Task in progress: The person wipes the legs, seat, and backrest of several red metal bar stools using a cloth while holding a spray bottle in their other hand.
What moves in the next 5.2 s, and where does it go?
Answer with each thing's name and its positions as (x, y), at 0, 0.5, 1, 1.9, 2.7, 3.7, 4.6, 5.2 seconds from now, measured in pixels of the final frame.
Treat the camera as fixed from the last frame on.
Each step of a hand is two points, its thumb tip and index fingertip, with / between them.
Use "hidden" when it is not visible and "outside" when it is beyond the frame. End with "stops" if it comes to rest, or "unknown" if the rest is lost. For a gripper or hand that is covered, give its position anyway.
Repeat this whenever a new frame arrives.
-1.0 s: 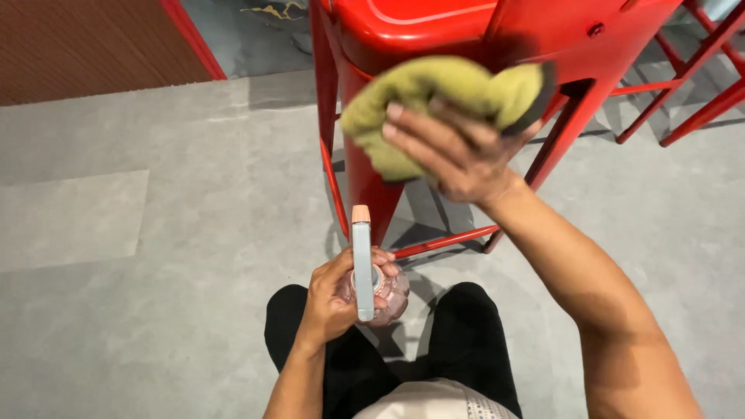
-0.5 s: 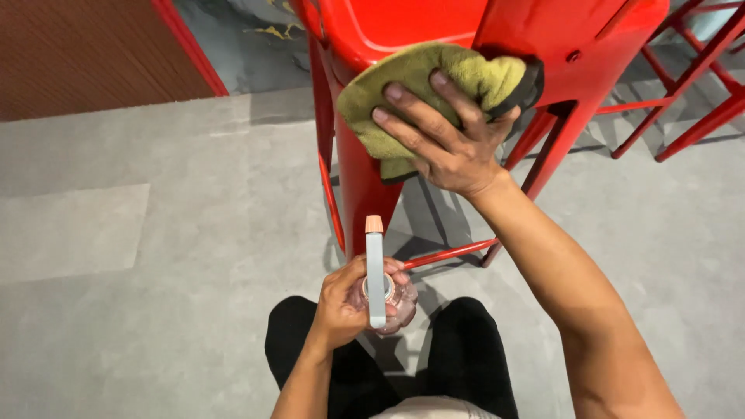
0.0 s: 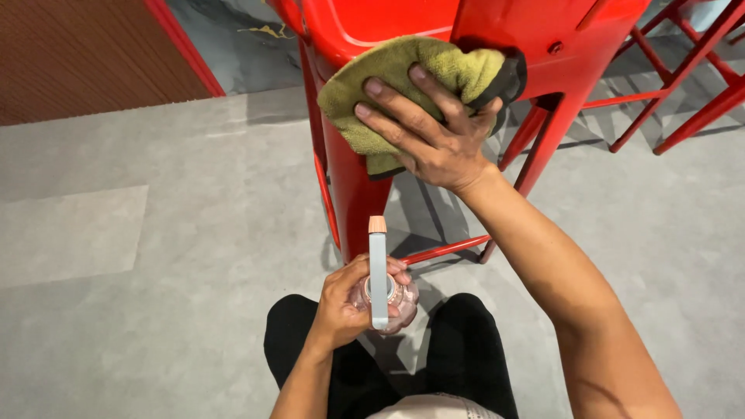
yellow-green cleaning cloth: (417, 95) (396, 102) (513, 55) (595, 84) (407, 88) (380, 176) (509, 85) (592, 21)
clear pink spray bottle: (385, 296) (389, 293) (383, 293) (381, 299) (362, 300) (375, 300) (372, 289) (370, 292)
left hand: (405, 313)/(397, 268) (409, 312)/(402, 265) (400, 307)/(395, 268) (399, 312)/(393, 272) (384, 310)/(372, 274) (395, 311)/(386, 272) (392, 307)/(383, 264) (390, 306)/(382, 267)
right hand: (377, 132)/(359, 105) (360, 136)/(334, 112) (514, 70)/(550, 19) (548, 112)/(575, 73) (371, 130)/(349, 98) (366, 194)/(343, 175) (478, 125)/(473, 92) (596, 31)/outside

